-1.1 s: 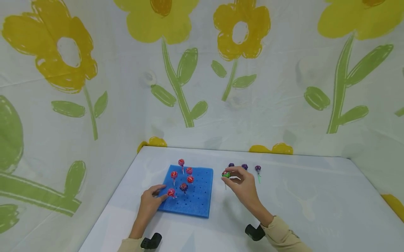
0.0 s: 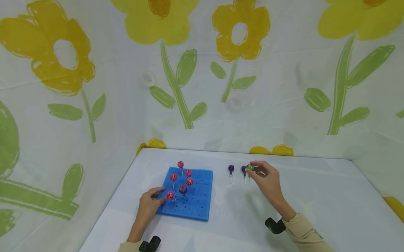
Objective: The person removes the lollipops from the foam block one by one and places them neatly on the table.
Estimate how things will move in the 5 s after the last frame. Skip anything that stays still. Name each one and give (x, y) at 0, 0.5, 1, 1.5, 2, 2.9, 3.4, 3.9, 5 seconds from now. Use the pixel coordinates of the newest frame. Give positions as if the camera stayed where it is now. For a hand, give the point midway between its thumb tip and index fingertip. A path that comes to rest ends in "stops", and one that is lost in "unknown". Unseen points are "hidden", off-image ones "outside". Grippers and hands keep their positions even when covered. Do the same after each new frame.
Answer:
green lollipop: (251, 169) (258, 164) (266, 163) (271, 163) (272, 163) (273, 167) stops
right hand: (248, 168) (255, 163) (263, 161) (268, 161) (270, 161) (270, 165) (269, 169) stops

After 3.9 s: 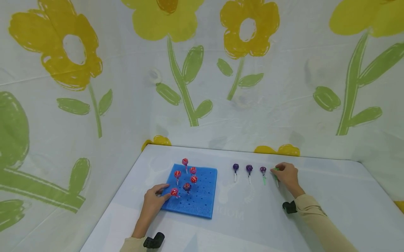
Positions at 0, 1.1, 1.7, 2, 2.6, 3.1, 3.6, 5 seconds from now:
right hand: (274, 170) (275, 170) (270, 166) (262, 166) (247, 169) (235, 173) (224, 176) (200, 186)

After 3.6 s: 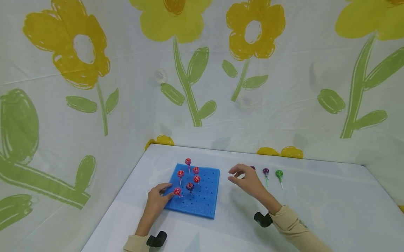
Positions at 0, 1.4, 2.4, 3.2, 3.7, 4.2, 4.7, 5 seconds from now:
purple lollipop: (190, 186) (190, 186) (189, 187) (189, 187) (191, 183) (202, 177) (214, 174) (221, 172)
right hand: (228, 177) (203, 186) (186, 188) (185, 188) (187, 185) (197, 179) (210, 175) (217, 172)

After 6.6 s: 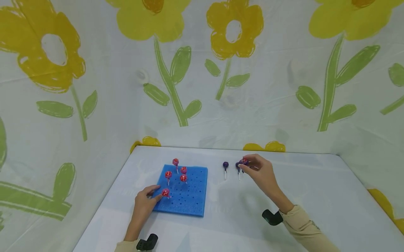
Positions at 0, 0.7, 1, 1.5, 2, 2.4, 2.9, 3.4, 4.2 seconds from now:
purple lollipop: (244, 162) (258, 159) (264, 158) (271, 158) (277, 159) (277, 159) (276, 160) (276, 163) (277, 166)
right hand: (241, 163) (254, 159) (261, 157) (268, 157) (274, 158) (274, 159) (274, 159) (274, 164) (276, 169)

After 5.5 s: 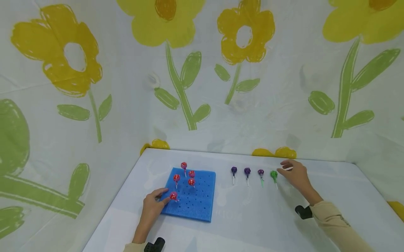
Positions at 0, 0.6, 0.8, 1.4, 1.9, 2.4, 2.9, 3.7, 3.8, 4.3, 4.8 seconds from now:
right hand: (279, 168) (257, 169) (250, 170) (235, 174) (221, 177) (210, 178) (201, 180) (190, 182) stops

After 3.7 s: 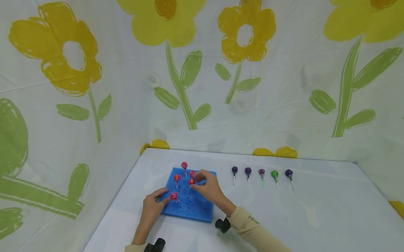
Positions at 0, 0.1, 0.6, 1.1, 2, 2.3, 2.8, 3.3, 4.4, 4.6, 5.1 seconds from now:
red lollipop: (192, 182) (192, 182) (192, 181) (193, 180) (202, 175) (207, 175) (214, 175) (222, 178) (233, 187) stops
right hand: (190, 182) (189, 182) (188, 182) (189, 180) (198, 175) (203, 174) (211, 175) (219, 178) (230, 187) stops

